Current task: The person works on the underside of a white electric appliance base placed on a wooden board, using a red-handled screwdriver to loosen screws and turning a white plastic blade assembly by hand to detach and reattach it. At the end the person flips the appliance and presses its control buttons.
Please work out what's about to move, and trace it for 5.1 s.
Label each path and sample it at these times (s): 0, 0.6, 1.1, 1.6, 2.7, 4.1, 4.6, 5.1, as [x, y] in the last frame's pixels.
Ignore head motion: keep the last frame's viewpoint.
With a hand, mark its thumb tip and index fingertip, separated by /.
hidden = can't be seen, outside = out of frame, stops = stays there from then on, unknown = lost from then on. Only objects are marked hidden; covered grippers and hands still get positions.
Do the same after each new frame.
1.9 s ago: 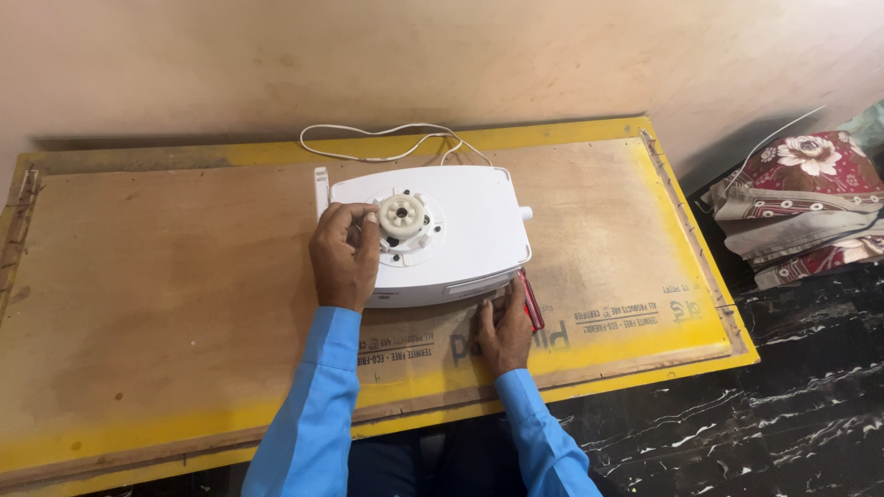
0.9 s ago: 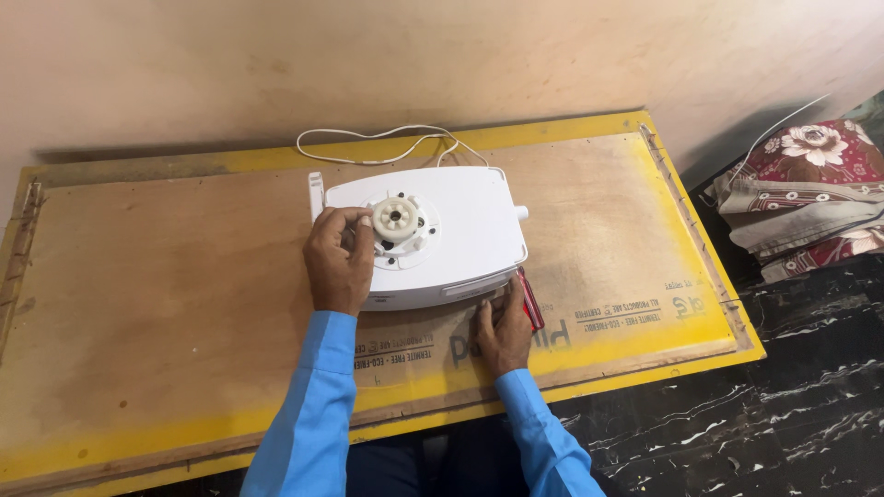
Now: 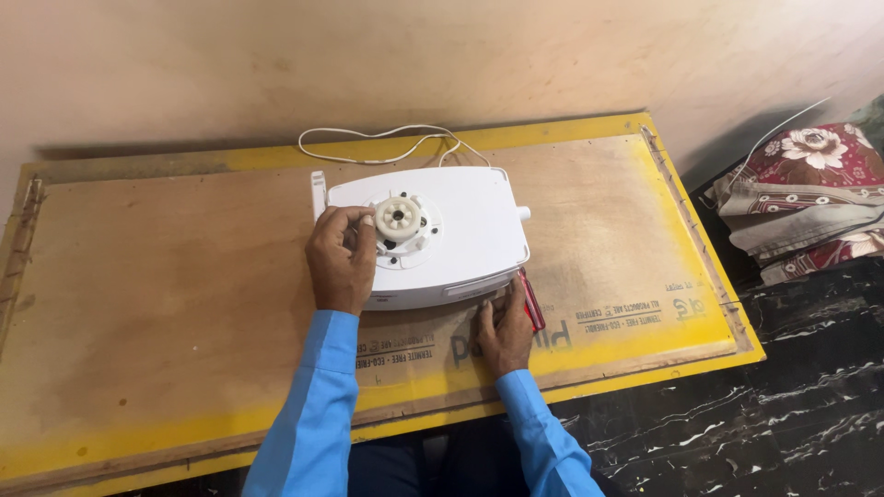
left hand: [368, 221]/[371, 216] [369, 221]/[372, 217] [368, 221]/[368, 215] [355, 249]/[312, 221] [353, 254]/[346, 232] [359, 194]/[337, 169] [372, 194]/[373, 188] [370, 197]/[372, 188]
right hand: [488, 303]/[517, 271] [488, 290]/[516, 269] [509, 282]/[532, 264] [517, 265]/[516, 245] [497, 270]/[511, 251] [493, 209]/[513, 213] [444, 273]/[491, 215] [434, 285]/[461, 215]

